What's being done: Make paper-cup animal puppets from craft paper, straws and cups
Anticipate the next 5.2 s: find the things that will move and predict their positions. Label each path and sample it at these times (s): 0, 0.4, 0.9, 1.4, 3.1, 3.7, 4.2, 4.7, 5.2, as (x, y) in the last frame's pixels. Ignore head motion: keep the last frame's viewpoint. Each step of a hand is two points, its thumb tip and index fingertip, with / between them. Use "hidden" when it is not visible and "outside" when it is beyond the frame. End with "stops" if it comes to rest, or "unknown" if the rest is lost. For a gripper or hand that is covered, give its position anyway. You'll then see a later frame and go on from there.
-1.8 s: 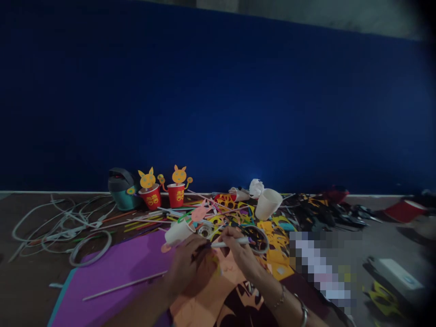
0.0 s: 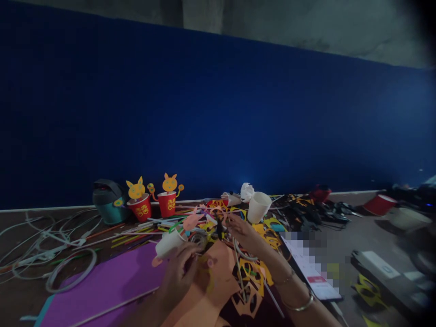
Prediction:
thin white tape ring: (236, 240) (234, 239) (212, 236) (208, 242) (240, 229) stops
left hand: (197, 257)/(203, 253) (198, 257)/(205, 254) (201, 266)/(208, 244) unknown
right hand: (232, 227)/(227, 219) (245, 245)/(244, 246) (213, 252)/(210, 252) (208, 256)/(206, 260) (212, 262)/(207, 261) (219, 253)/(214, 250) (219, 254)/(211, 244) (210, 249)/(208, 251) (207, 255)/(200, 258)

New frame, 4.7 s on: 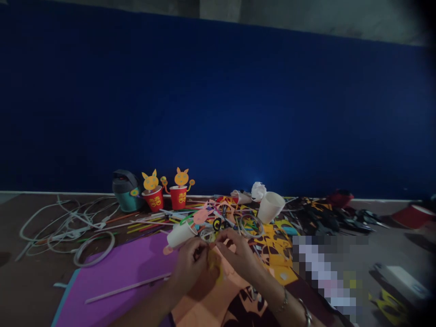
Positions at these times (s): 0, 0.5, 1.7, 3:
right hand: (220, 244)/(218, 245) (216, 249)/(210, 251) (232, 225)/(229, 220) (238, 217)/(232, 217)

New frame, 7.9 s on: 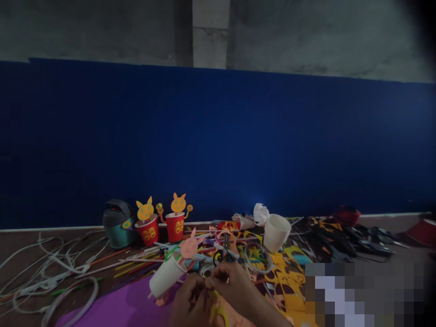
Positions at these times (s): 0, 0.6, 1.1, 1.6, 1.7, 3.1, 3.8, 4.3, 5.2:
white cup puppet with pink pig face: (168, 274) (168, 274) (168, 274) (168, 274) (168, 274) (168, 274) hidden hidden (200, 283)
small pink paper circle: hidden hidden hidden (206, 280) (207, 278) (207, 278) (222, 253) (220, 258) (220, 258)
left hand: (209, 288)/(210, 295) (208, 286)/(208, 294) (208, 287)/(207, 299) (206, 283)/(207, 293) (205, 282)/(207, 291) (203, 286)/(204, 279) unknown
right hand: (212, 280)/(210, 286) (213, 282)/(208, 289) (215, 282)/(210, 293) (225, 269)/(223, 277) (227, 268)/(226, 277) (216, 279)/(214, 282) (223, 254)/(226, 252) (221, 254)/(223, 261) (220, 255)/(227, 256)

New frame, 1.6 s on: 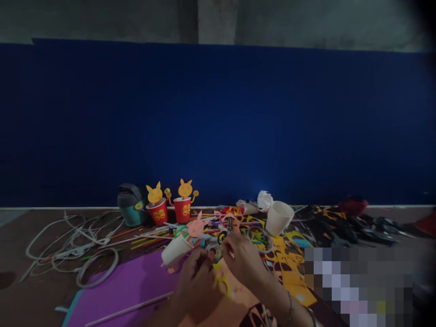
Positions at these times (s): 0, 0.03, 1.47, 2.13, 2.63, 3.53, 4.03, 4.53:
white cup puppet with pink pig face: (177, 250) (177, 250) (177, 250) hidden hidden (206, 257) (204, 257) (212, 260)
small pink paper circle: (211, 254) (212, 253) (212, 253) (226, 233) (224, 237) (224, 237) (221, 236) (218, 227)
left hand: (211, 257)/(211, 265) (210, 256)/(212, 264) (208, 259)/(209, 254) unknown
right hand: (228, 247)/(226, 253) (230, 246)/(229, 253) (220, 255)/(218, 257) (227, 233)/(230, 232) (225, 234)/(226, 240) (224, 235)/(230, 236) (223, 234)/(223, 234) (229, 232)/(229, 238)

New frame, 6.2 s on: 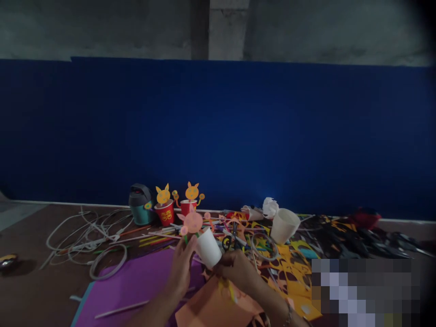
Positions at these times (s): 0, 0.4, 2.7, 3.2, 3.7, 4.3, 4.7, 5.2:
white cup puppet with pink pig face: (207, 247) (210, 249) (207, 211) stops
plain white paper cup: (285, 225) (285, 225) (285, 225) (285, 225) (285, 225) (282, 226) (283, 222) (212, 236)
small pink paper circle: (207, 216) (220, 220) (217, 196) stops
left hand: (196, 236)/(198, 230) (192, 233)/(198, 231) (199, 250)/(200, 244) (190, 231)/(186, 224) (170, 191)/(169, 187) (205, 300)/(207, 284) unknown
right hand: (216, 271)/(214, 276) (218, 272)/(213, 277) (211, 213)/(213, 207) (190, 291)/(185, 287) (193, 298)/(175, 295) (286, 221)/(288, 229) (291, 214)/(292, 218) (226, 236)/(224, 239)

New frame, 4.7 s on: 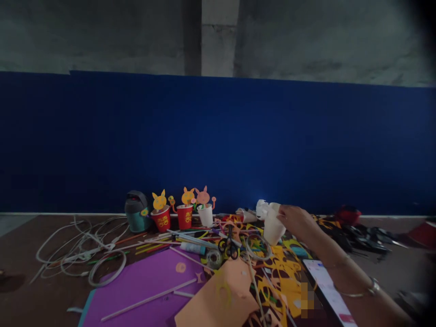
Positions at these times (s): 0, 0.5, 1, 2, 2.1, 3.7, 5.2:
plain white paper cup: (275, 223) (208, 239) (186, 252) (177, 246) (177, 246) (180, 241) hidden
black-handled scissors: (229, 244) (229, 244) (229, 244) (236, 241) (234, 245) (237, 244) (221, 278)
right hand: (281, 214)/(282, 218) (222, 238)/(220, 241) (207, 255)/(199, 249) (244, 242)/(240, 234) (244, 245)/(238, 238) (245, 245)/(242, 241) (224, 293)/(217, 287)

